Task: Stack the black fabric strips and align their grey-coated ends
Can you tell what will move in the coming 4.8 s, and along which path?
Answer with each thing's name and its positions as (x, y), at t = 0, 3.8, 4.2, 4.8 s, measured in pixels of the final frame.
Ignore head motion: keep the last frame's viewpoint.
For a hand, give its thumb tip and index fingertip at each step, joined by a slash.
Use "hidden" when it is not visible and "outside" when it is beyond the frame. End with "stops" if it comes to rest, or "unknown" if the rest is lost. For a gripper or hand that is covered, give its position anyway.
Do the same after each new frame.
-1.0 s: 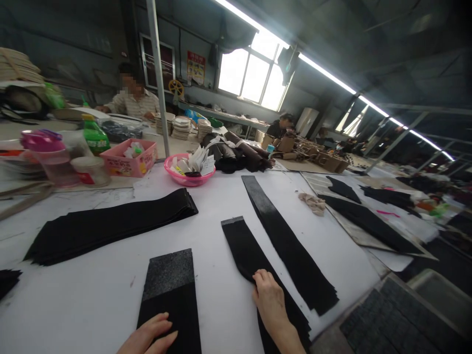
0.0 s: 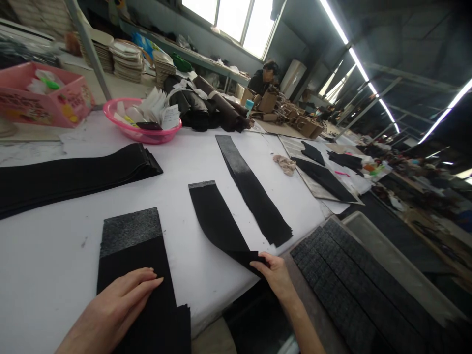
black fabric strip with grey-coated end: (220, 227) (150, 292) (119, 299) (126, 289)
left hand: (150, 300)/(160, 281) (110, 322)/(128, 306) (85, 273)/(92, 282) (97, 263)/(90, 285)
right hand: (253, 260)/(255, 265) (154, 252)/(156, 262) (133, 248)/(143, 254) (151, 236)/(161, 244)

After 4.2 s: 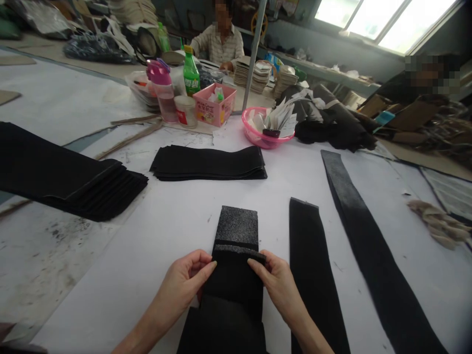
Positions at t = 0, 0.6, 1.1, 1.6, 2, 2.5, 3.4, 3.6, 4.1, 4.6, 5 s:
black fabric strip with grey-coated end: (230, 305) (230, 290) (230, 285) (230, 284) (233, 279) (233, 279) (233, 279) (234, 280) (231, 282) (230, 286) (231, 288)
left hand: (218, 262)/(216, 269) (219, 250)/(210, 267) (219, 247)/(211, 263) (220, 247)/(211, 263) (223, 248)/(211, 264) (224, 248)/(212, 264) (223, 250)/(212, 266) (222, 250)/(211, 266) (220, 246)/(211, 262) (219, 247)/(210, 262) (217, 248)/(209, 261)
right hand: (249, 258)/(253, 268) (255, 247)/(259, 260) (254, 243)/(259, 258) (254, 243)/(259, 257) stops

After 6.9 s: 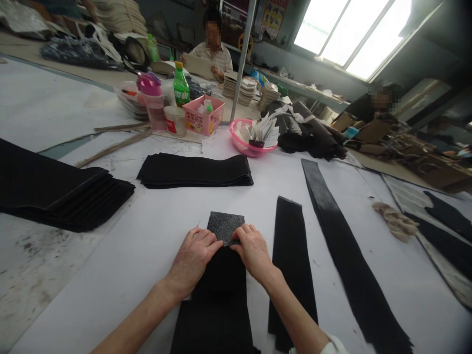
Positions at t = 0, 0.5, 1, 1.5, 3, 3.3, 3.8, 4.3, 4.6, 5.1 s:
left hand: (217, 247)/(225, 244) (213, 244)/(219, 241) (213, 243)/(222, 237) (213, 245)/(219, 244) (209, 240)/(209, 243) (208, 240)/(213, 237) (205, 244)/(213, 241) (202, 249)/(212, 240) (202, 249)/(215, 239) (207, 253)/(217, 243)
right hand: (234, 244)/(235, 240) (233, 246)/(236, 241) (232, 247)/(235, 244) (230, 247)/(226, 241) (228, 245)/(220, 240) stops

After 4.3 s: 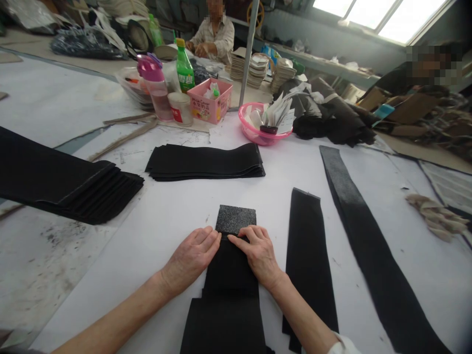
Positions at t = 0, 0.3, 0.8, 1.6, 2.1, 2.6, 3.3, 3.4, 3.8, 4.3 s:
left hand: (212, 244)/(222, 236) (212, 245)/(225, 235) (217, 249)/(227, 239) (223, 248)/(237, 237) (228, 248)/(240, 239) (232, 248)/(245, 239) (235, 248)/(251, 239) (236, 247)/(252, 240) (238, 249)/(253, 240) (239, 249)/(253, 241)
right hand: (238, 242)/(229, 237) (238, 242)/(229, 236) (237, 242)/(229, 236) (245, 244)/(240, 240) (252, 244)/(248, 241) (254, 243)/(249, 241) (259, 243)/(258, 243) (261, 245)/(257, 243) (263, 247)/(257, 243) (267, 246)/(255, 240)

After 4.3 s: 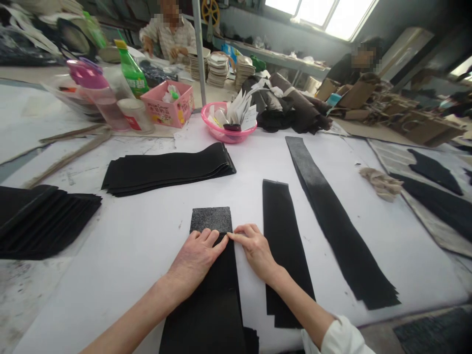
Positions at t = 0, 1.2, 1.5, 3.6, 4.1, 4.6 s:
black fabric strip with grey-coated end: (207, 297) (205, 300) (204, 307) (235, 244) (182, 206) (162, 155)
left hand: (214, 246)/(227, 236) (185, 257)/(192, 244) (184, 258)/(191, 250) unknown
right hand: (241, 238)/(228, 235) (240, 240)/(229, 235) (227, 241)/(227, 238) (261, 179)/(259, 197) (263, 150)/(251, 156) (229, 140)/(230, 147)

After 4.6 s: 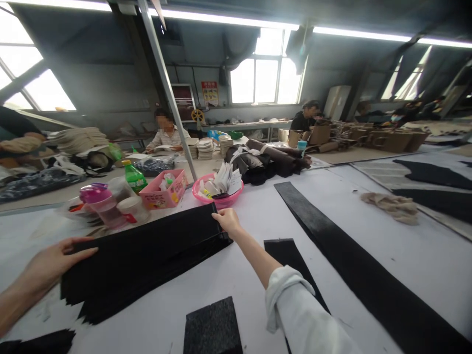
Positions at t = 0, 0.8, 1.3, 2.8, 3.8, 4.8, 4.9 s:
black fabric strip with grey-coated end: (147, 252) (156, 256) stops
left hand: (99, 241)/(97, 244) (216, 244)/(212, 230) (217, 245)/(213, 232) (210, 243)/(210, 237) (210, 240)/(208, 240) (217, 253)/(215, 238) (215, 255)/(212, 239)
right hand: (214, 215)/(216, 222) (225, 228)/(223, 229) (229, 244)/(229, 239) (226, 251)/(224, 238) (231, 252)/(231, 243) (234, 260)/(231, 256) (237, 271)/(233, 267)

